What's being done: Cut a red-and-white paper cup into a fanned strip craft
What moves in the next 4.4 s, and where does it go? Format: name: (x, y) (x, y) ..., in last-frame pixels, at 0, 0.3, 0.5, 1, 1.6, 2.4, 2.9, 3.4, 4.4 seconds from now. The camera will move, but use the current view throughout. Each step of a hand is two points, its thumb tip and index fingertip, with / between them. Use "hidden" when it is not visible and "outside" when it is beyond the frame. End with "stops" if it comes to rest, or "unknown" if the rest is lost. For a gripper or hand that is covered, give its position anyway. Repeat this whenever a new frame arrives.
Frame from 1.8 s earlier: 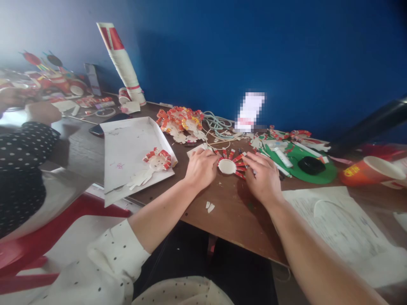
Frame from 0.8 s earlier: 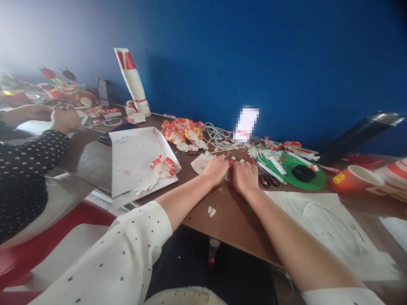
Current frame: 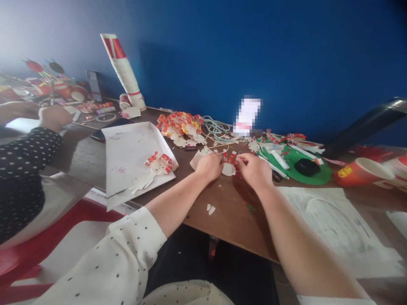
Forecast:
red-and-white paper cup cut into fanned strips: (228, 168) (229, 168) (228, 168) (228, 168) (230, 168) (230, 166) (232, 146) (222, 130) (235, 143)
left hand: (222, 162)/(222, 164) (220, 163)/(221, 164) (221, 163)/(221, 164) (222, 163)/(221, 165) (226, 163)/(225, 166) (226, 162)/(229, 162) (225, 152)/(226, 153) (221, 140)/(219, 140) (230, 148)/(229, 149)
right hand: (239, 159)/(238, 158) (238, 163)/(240, 164) (234, 168)/(235, 169) (235, 169)/(234, 170) (233, 164)/(235, 166) (236, 163)/(236, 165) (252, 150)/(251, 148) unknown

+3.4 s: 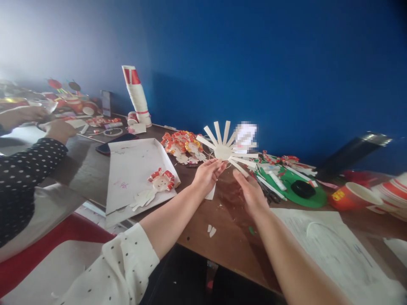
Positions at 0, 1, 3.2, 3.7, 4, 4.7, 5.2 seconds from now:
red-and-white paper cup cut into fanned strips: (223, 152) (235, 164) (228, 165) (220, 162) (219, 161) (212, 156) (215, 156)
black-handled scissors: (268, 192) (268, 192) (268, 192) (259, 188) (260, 189) (246, 186) (242, 188)
left hand: (223, 161)/(221, 161) (231, 168)/(230, 169) (232, 169)/(231, 170) (225, 168)/(224, 170) (223, 167)/(223, 169) (217, 162)/(216, 164) (220, 161)/(219, 163)

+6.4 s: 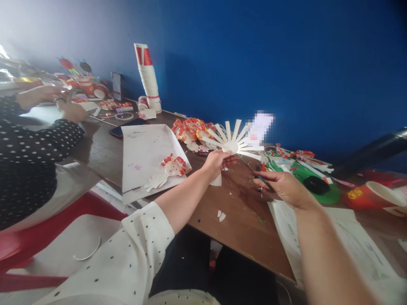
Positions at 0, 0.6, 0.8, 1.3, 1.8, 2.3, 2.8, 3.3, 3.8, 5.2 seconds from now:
red-and-white paper cup cut into fanned strips: (230, 147) (231, 149) (231, 150) (228, 151) (231, 147) (242, 145) (244, 147) (248, 150) (242, 149) (241, 151)
left hand: (231, 152)/(233, 151) (231, 154)/(235, 153) (230, 155)/(235, 154) (227, 154)/(229, 152) (234, 151)/(232, 154) (248, 151)/(242, 152) (251, 154)/(249, 155) (254, 156)/(250, 157) (250, 153)/(246, 156) (245, 154)/(241, 156)
right hand: (253, 181)/(249, 175) (256, 183)/(252, 175) (256, 183)/(252, 176) (262, 184)/(256, 178) (250, 178)/(252, 167) (251, 170)/(252, 168) (251, 155)/(248, 155) (254, 156)/(253, 157) (248, 157)/(248, 158) (244, 159)/(246, 161)

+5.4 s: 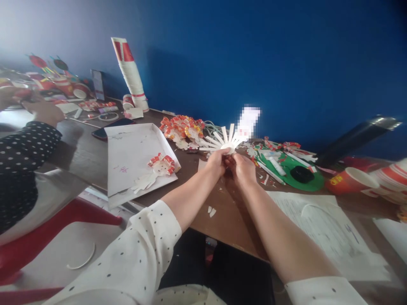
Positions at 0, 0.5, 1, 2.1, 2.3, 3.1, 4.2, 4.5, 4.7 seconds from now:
right hand: (232, 154)/(233, 155) (230, 154)/(232, 155) (229, 156)/(232, 157) (231, 154)/(233, 155) (235, 152)/(237, 152) (236, 150)/(238, 152) (238, 149)/(240, 151) (232, 152)/(234, 152) (234, 152)/(235, 152)

